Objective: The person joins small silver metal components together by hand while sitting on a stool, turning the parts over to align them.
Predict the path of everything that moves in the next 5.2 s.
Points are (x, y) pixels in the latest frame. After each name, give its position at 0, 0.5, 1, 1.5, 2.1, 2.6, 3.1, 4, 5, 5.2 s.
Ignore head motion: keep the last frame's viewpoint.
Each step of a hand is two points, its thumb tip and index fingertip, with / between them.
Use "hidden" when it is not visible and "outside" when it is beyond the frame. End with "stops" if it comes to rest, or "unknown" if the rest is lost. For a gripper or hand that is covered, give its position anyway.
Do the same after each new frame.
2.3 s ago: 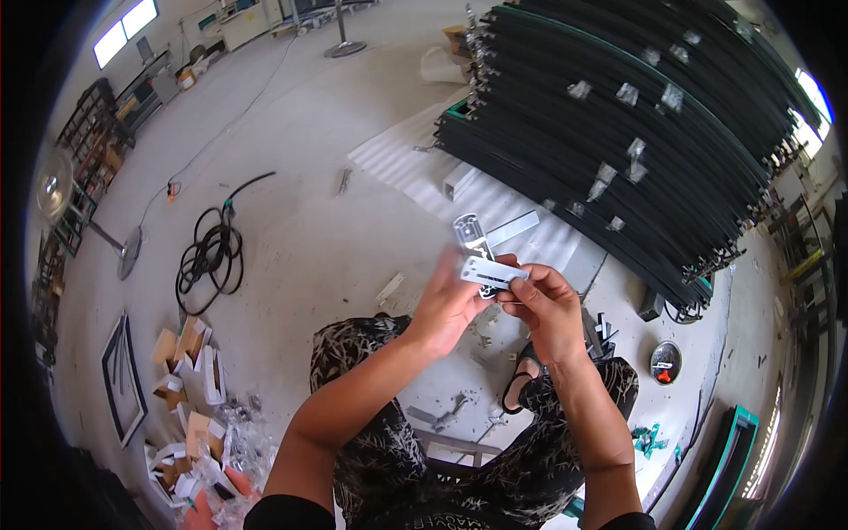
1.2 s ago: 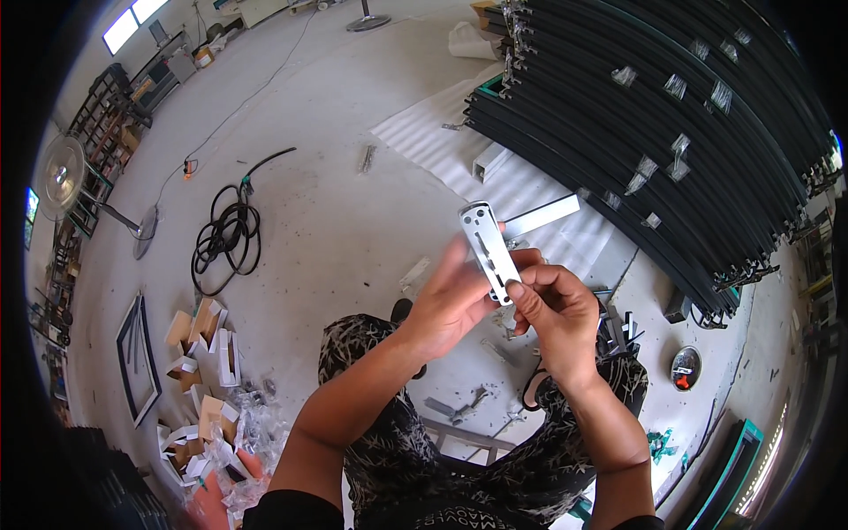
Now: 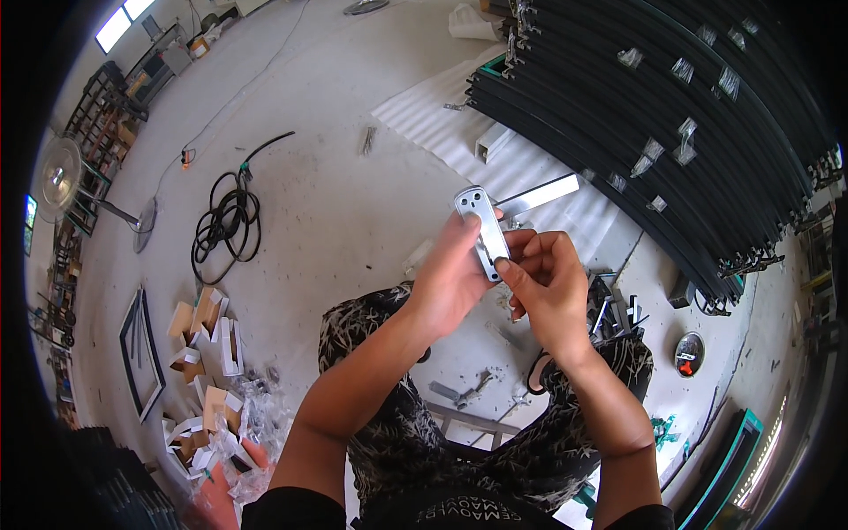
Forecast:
gray metal window handle: (493, 223) (494, 223) (502, 227) (608, 216) (656, 399) (586, 391) (591, 393) hidden hidden hidden
slotted silver cover plate: (482, 233) (484, 233) (491, 235) (599, 223) (653, 396) (580, 392) hidden hidden hidden hidden
gray metal window handle: hidden hidden hidden hidden hidden hidden hidden (580, 290) (568, 285) (508, 260)
left hand: (466, 216)/(498, 212) (465, 217)/(499, 213) (473, 214)/(511, 216) (387, 187)/(408, 186) (440, 221)/(457, 221) (500, 233)/(503, 240) (504, 217)/(514, 228) (502, 261)/(501, 274) (510, 264)/(513, 276) (516, 255)/(516, 258)
right hand: (505, 264)/(529, 267) (513, 258)/(513, 271) (497, 274)/(512, 283) (625, 235)/(613, 234) (660, 406)/(657, 405) (583, 405)/(579, 401) (593, 410)/(593, 409) (550, 327)/(550, 323) (561, 287)/(575, 288) (507, 272)/(517, 254)

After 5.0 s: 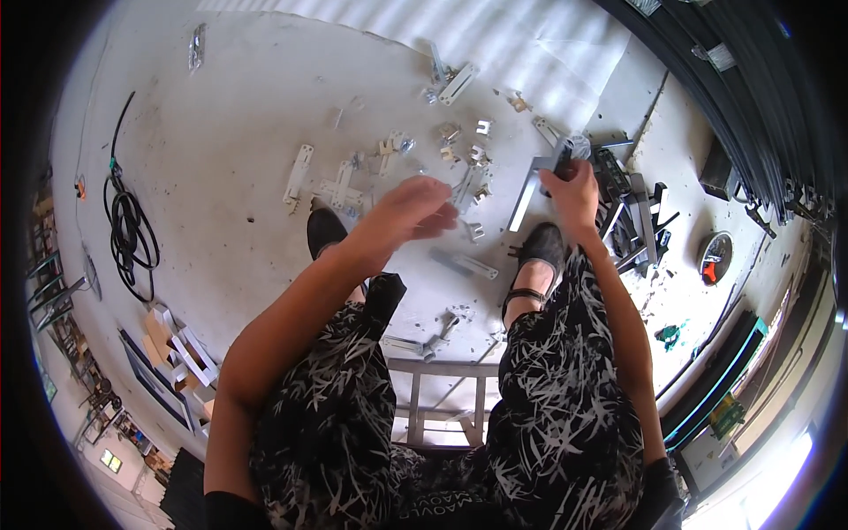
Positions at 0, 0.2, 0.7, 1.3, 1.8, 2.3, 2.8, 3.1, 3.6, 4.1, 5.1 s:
gray metal window handle: (554, 166) (433, 176) (400, 175) (406, 176) (400, 161) (420, 168) (424, 186) (423, 189) (443, 177) (450, 169) (387, 156)
small silver fork slider: hidden hidden hidden (466, 150) (474, 155) (461, 174) (457, 193) (448, 198) (459, 181) (451, 177) (386, 157)
left hand: (438, 187)/(451, 195) (444, 175)/(449, 163) (420, 172)/(435, 156) (426, 208)/(423, 182) (397, 146)/(405, 154) (435, 179)/(428, 158) (441, 212)/(438, 177) (434, 216)/(441, 179) (434, 223)/(447, 154) (450, 218)/(458, 161) (387, 169)/(397, 140)
right hand: (543, 172)/(567, 168) (437, 203)/(448, 163) (455, 200)/(433, 228) (471, 160)/(474, 191) (481, 159)/(485, 156) (476, 178)/(482, 175) (473, 195)/(472, 180) (482, 212)/(463, 185) (470, 198)/(474, 177) (457, 194)/(467, 188) (502, 154)/(498, 147)

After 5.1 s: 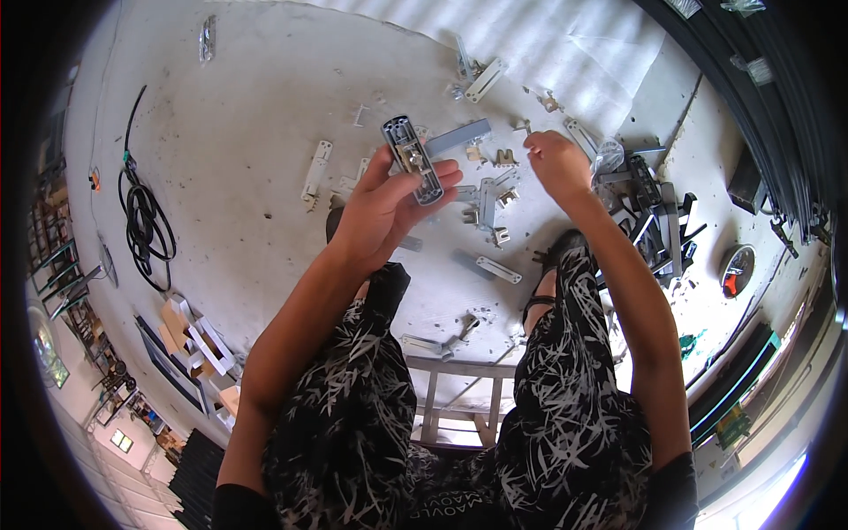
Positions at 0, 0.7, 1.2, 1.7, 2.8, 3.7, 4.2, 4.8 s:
gray metal window handle: (415, 158) (421, 164) (424, 168) (431, 171) (467, 197) stops
small silver fork slider: (413, 159) (420, 164) (423, 168) (430, 171) hidden (466, 200) stops
slotted silver cover plate: (504, 182) (504, 182) (505, 192) (525, 179) (472, 208) stops
left hand: (415, 174)/(426, 141) (423, 177)/(432, 149) (426, 180)/(437, 152) (433, 186)/(443, 160) (463, 221)/(468, 177) (458, 227)/(473, 177) stops
right hand: (534, 155)/(530, 147) (508, 195)/(514, 182) (516, 191)/(514, 186) (536, 201)/(540, 195) (488, 221)/(486, 213) stops

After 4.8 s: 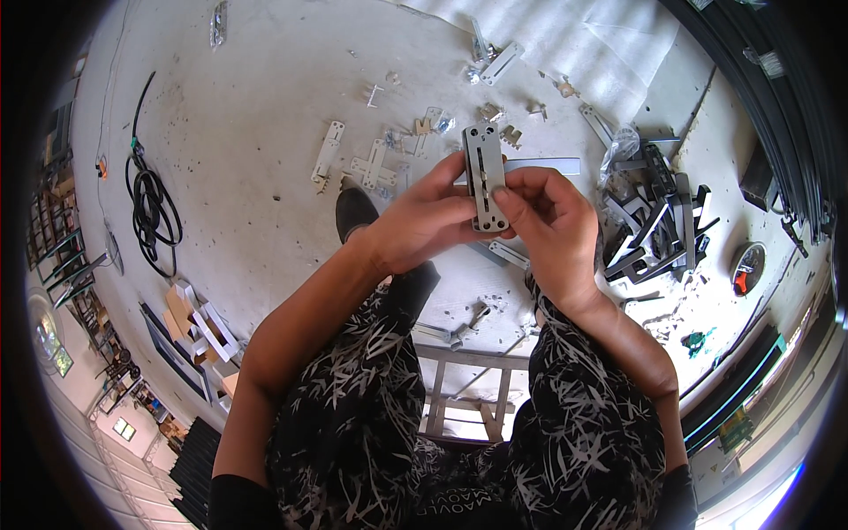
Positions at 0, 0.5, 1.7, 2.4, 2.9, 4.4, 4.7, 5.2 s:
gray metal window handle: (490, 176) (485, 182) (506, 170) (667, 332) hidden hidden hidden hidden
gray metal window handle: hidden hidden hidden (664, 260) (664, 260) (495, 204) (482, 184) (412, 157)
left hand: (481, 200)/(496, 152) (475, 207)/(496, 159) (489, 203)/(520, 161) (462, 193)/(471, 187) (455, 197)/(462, 196) (493, 230)/(486, 176) (493, 220)/(486, 171) (414, 134)/(435, 143)
right hand: (501, 196)/(505, 185) (498, 197)/(508, 190) (483, 228)/(487, 232) (659, 333)/(650, 341) (660, 270)/(665, 267) (520, 239)/(520, 239) (522, 221)/(522, 216) (517, 261)/(519, 255)

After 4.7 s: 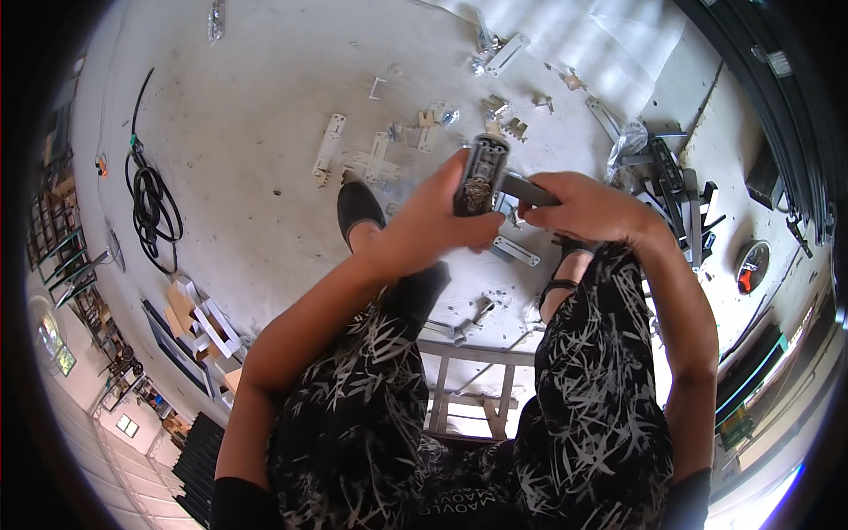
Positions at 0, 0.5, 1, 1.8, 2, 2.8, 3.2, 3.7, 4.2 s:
gray metal window handle: (484, 178) (412, 151) (438, 153) (444, 156) (479, 175) (497, 167) (494, 168) (457, 147) (471, 153)
small silver fork slider: (510, 214) (510, 214) (518, 215) (514, 219) (512, 219) (506, 177) (500, 178) (463, 150) (476, 152)
left hand: (496, 216)/(489, 165) (415, 127)/(436, 137) (434, 133)/(451, 140) (463, 162)/(459, 148) (495, 208)/(483, 169) (488, 213)/(496, 158) (488, 207)/(493, 158) (461, 165)/(471, 137) (474, 166)/(480, 140)
right hand: (526, 216)/(525, 211) (519, 256)/(521, 249) (519, 219)/(525, 213) (528, 209)/(523, 206) (533, 198)/(522, 196) (512, 196)/(527, 207) (505, 193)/(521, 201) (515, 248)/(527, 248) (509, 247)/(504, 237)

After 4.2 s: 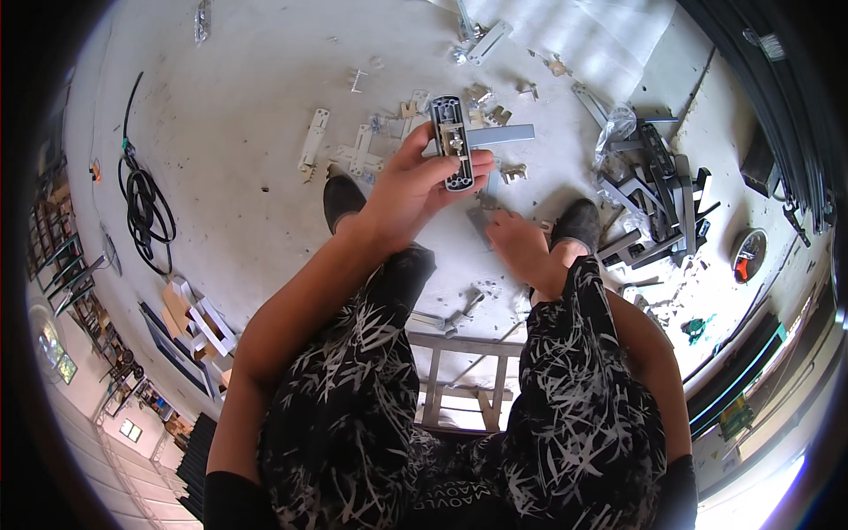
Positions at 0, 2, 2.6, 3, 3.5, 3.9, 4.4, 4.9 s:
gray metal window handle: (453, 142) (442, 141) (487, 152) (485, 159) (478, 163) (489, 177) (484, 191) (491, 184)
small silver fork slider: (454, 140) (443, 139) (469, 152) (485, 162) (481, 165) (491, 185) (491, 190) (491, 195)
slotted silver cover plate: hidden (533, 241) (512, 155) (548, 155) (550, 115) (499, 210) (492, 213) (499, 185)
left hand: (453, 154)/(459, 128) (442, 152)/(451, 127) (481, 178)/(487, 139) (481, 178)/(489, 140) (474, 184)/(486, 149) (487, 202)/(493, 161) (498, 209)/(506, 170) (488, 215)/(503, 168)
right hand: (498, 237)/(492, 227) (539, 222)/(540, 214) (506, 213)/(491, 182) (542, 194)/(543, 167) (607, 170)/(602, 118) (528, 180)/(515, 157) (503, 169)/(493, 148) (513, 155)/(501, 131)

